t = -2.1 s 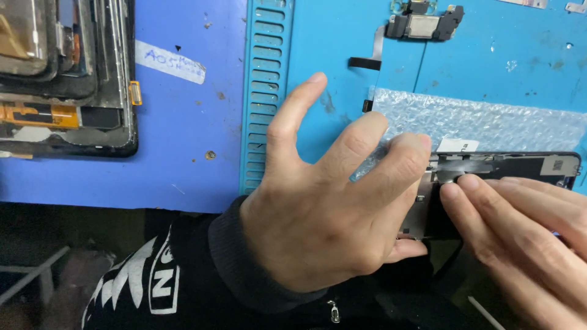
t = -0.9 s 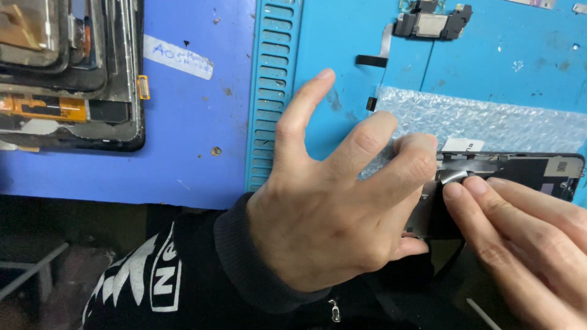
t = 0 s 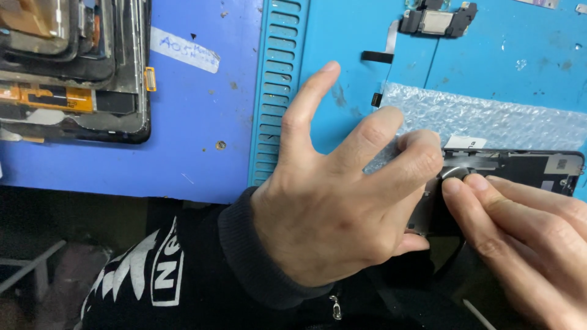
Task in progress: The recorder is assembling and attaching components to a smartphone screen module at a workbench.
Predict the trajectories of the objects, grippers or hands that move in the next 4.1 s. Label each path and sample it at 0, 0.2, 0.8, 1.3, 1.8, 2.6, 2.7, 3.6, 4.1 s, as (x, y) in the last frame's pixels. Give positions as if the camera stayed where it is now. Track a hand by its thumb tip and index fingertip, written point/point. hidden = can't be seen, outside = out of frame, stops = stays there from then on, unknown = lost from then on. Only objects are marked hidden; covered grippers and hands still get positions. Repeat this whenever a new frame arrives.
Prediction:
smartphone screen module: (493, 192) (493, 192) (494, 191) (486, 189) (507, 205) (511, 175) stops
thin metal pry pick: (455, 173) (456, 172) (457, 171) (464, 174) (570, 207) outside outside outside outside
left hand: (421, 240)/(391, 173) (424, 238)/(391, 173) (422, 237)/(399, 167) (420, 249)/(422, 157) (475, 297)/(503, 141) (500, 283)/(552, 121) (501, 279)/(548, 120) (502, 272)/(548, 118) (521, 275)/outside
right hand: (470, 224)/(453, 180) (473, 225)/(455, 179) (472, 239)/(459, 180) (488, 225)/(479, 184) outside outside outside outside outside

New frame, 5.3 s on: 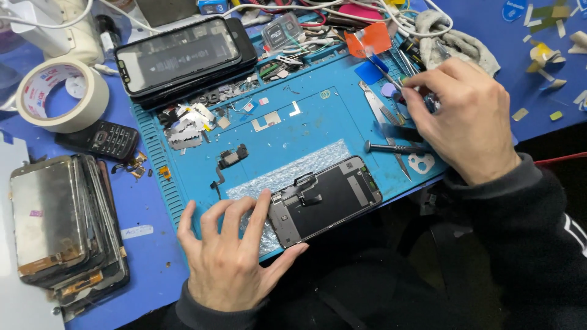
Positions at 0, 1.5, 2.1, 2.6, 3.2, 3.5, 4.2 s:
long metal spatula tool: (404, 91) hidden (361, 211) (379, 227) (363, 200) (355, 201) (381, 196)
left hand: (300, 247)/(264, 193) (289, 264)/(244, 206) (258, 237)/(250, 222) (249, 258)/(251, 263) (260, 246)/(232, 209) (276, 253)/(234, 205) (280, 257)/(237, 211)

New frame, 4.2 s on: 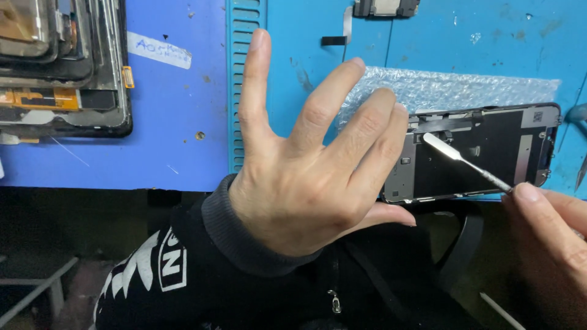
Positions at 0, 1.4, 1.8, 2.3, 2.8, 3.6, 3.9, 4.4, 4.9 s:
long metal spatula tool: (503, 185) (489, 181) (490, 176) (486, 181) stops
left hand: (398, 221)/(378, 116) (394, 218)/(379, 131) (401, 220)/(378, 132) (396, 223)/(378, 131) (391, 225)/(380, 134) (393, 225)/(385, 134) stops
right hand: (528, 196)/(514, 200) (505, 210)/(495, 191) (510, 199)/(503, 188) (495, 218)/(492, 186) (493, 220)/(487, 189) (498, 198)/(486, 189) (498, 194)/(491, 189) (499, 214)/(495, 187) (489, 226)/(483, 192)

